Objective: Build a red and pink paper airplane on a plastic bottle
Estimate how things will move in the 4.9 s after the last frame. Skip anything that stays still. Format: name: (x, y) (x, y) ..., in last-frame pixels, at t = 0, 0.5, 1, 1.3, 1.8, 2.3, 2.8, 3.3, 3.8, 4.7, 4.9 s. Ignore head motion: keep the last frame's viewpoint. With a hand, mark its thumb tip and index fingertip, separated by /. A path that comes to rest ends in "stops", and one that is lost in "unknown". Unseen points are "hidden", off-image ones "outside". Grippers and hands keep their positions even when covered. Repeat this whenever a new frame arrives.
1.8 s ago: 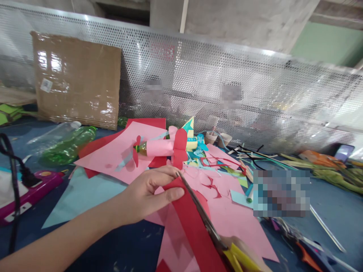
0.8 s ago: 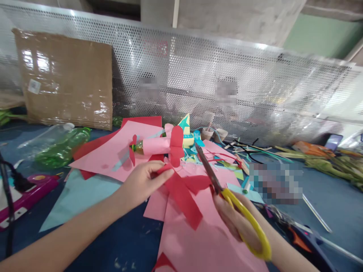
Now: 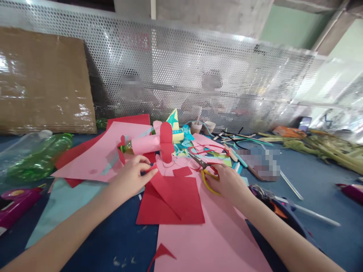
yellow and red scissors: (205, 168) (198, 165) stops
red paper strip: (166, 190) (178, 180) (187, 173) (184, 178) (187, 173) (197, 163) (193, 165) (195, 166) (193, 169) (193, 166) (192, 163)
pink and red bottle airplane: (147, 144) (147, 144) (147, 144) (146, 144) (150, 140) (166, 155) (189, 176) (189, 179) (189, 179) (190, 178) (190, 175)
left hand: (158, 168)/(152, 177) (167, 169)/(165, 178) (151, 154)/(151, 157) (142, 153)/(136, 131) (147, 150)/(143, 131) unknown
right hand: (208, 173)/(210, 172) (192, 190)/(191, 185) (201, 176)/(197, 174) (200, 177)/(196, 177) (207, 169)/(204, 172) (216, 160)/(214, 160) (210, 161)/(206, 162) (212, 161)/(206, 160) (210, 162)/(206, 160) (209, 161)/(211, 159) (209, 159)/(210, 158)

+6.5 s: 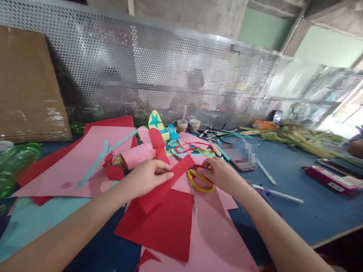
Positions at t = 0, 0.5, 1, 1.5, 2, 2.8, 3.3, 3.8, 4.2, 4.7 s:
yellow and red scissors: (196, 175) (200, 157) (190, 174) (188, 178) (185, 181) (183, 181) (191, 167) (190, 167) (186, 163) (186, 163)
red paper strip: (167, 184) (161, 167) (146, 153) (144, 157) (151, 166) (149, 168) (143, 173) (153, 181) (170, 187) (179, 163)
left hand: (175, 175)/(174, 178) (167, 159)/(168, 158) (153, 144)/(155, 148) (153, 148)/(154, 153) (161, 157)/(163, 157) (160, 157)/(165, 161) (160, 157)/(161, 158) (167, 168)/(165, 164) (176, 188)/(176, 184) (136, 165)/(129, 149)
right hand: (196, 168)/(200, 169) (199, 163)/(203, 166) (200, 189)/(185, 187) (195, 203)/(184, 186) (191, 207)/(181, 189) (191, 202)/(186, 196) (187, 175)/(191, 182) (195, 168)/(194, 165) (179, 183)/(186, 184) (195, 160)/(197, 158)

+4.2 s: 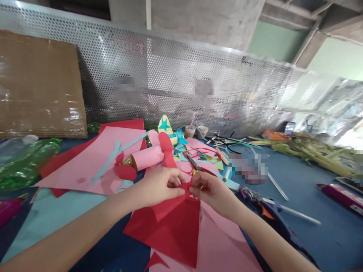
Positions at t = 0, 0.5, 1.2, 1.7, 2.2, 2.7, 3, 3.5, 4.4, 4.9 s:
yellow and red scissors: (196, 168) (196, 168) (196, 168) hidden hidden hidden hidden hidden (223, 160) (209, 169)
red paper strip: (179, 190) (188, 167) (236, 119) (176, 176) (176, 181) (175, 178) (175, 178) (179, 173) (157, 152) (156, 145)
pink and red bottle airplane: (148, 157) (148, 157) (176, 184) (174, 190) (175, 192) (175, 189) (175, 189) (176, 188) (165, 179) (165, 179)
left hand: (185, 192)/(185, 188) (146, 166)/(140, 150) (165, 193)/(170, 171) (159, 194)/(174, 170) (164, 184)/(172, 169) (166, 180)/(170, 174) (166, 180)/(171, 174) (179, 178)/(179, 166) (165, 149)/(168, 148) (166, 139)/(168, 150)
right hand: (188, 188)/(194, 189) (205, 166)/(207, 164) (228, 138)/(230, 139) (193, 173)/(193, 173) (193, 177)/(192, 174) (192, 174)/(192, 174) (193, 174)/(191, 175) (192, 171)/(191, 171) (212, 159)/(223, 161) (237, 192)/(210, 199)

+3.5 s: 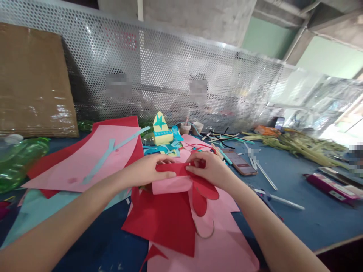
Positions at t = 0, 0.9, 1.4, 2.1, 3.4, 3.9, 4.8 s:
yellow and red scissors: hidden (217, 155) (203, 163) (196, 168) (194, 165) (205, 147) (205, 175)
red paper strip: (175, 169) (152, 148) (150, 141) (155, 148) (152, 150) (152, 149) (164, 160)
pink and red bottle airplane: (172, 184) (162, 177) stops
left hand: (175, 174)/(175, 162) (160, 146)/(163, 144) (160, 135)/(163, 146) (165, 143)/(168, 154) (164, 143)/(166, 153) (162, 144)/(164, 153) (170, 161)/(168, 157)
right hand: (187, 167)/(187, 166) (207, 154)/(217, 155) (230, 183)/(205, 192) (205, 201)/(193, 193) (203, 190)/(197, 183) (202, 154)/(207, 157) (187, 151)/(185, 149)

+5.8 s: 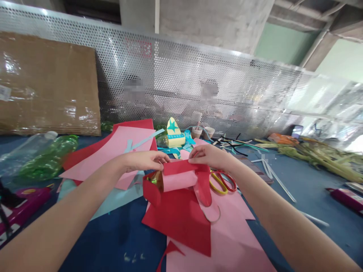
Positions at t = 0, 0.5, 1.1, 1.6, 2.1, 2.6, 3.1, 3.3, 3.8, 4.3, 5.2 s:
red paper strip: (179, 166) (179, 169) (179, 167) (179, 165) (179, 165) (179, 167) (176, 164) (171, 165) (185, 177) (187, 178) (187, 179)
pink and red bottle airplane: (179, 180) (179, 180) (179, 180) (179, 180) (179, 180) (179, 180) (181, 180) (183, 182) (187, 189) (188, 192) (188, 192)
blue hot glue gun: (288, 200) (288, 200) (288, 200) (288, 200) (301, 205) hidden (237, 210) (217, 213) (212, 211) (218, 223) (216, 219)
left hand: (164, 170)/(170, 165) (173, 162)/(172, 168) (170, 169)/(175, 169) (169, 175)/(174, 167) (169, 177)/(176, 168) (170, 177)/(174, 169) (175, 169)/(171, 171) (176, 171)/(170, 173) (175, 185)/(173, 183) (176, 189)/(174, 187) (175, 189)/(175, 188)
right hand: (188, 163)/(190, 162) (187, 165)/(188, 166) (204, 150)/(205, 151) (269, 197)/(292, 214) (281, 202)/(289, 219) (292, 195)/(282, 193) unknown

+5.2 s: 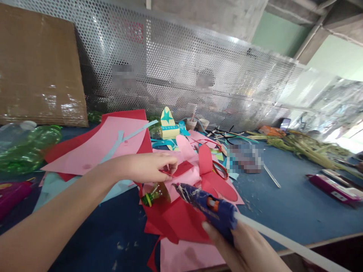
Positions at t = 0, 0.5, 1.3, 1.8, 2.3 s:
blue hot glue gun: (211, 206) (215, 201) (224, 189) (227, 186) (227, 186)
right hand: (211, 228)/(204, 211) (213, 226)/(206, 206) (223, 205)/(217, 197) (220, 199)/(219, 185) (225, 200)/(224, 195)

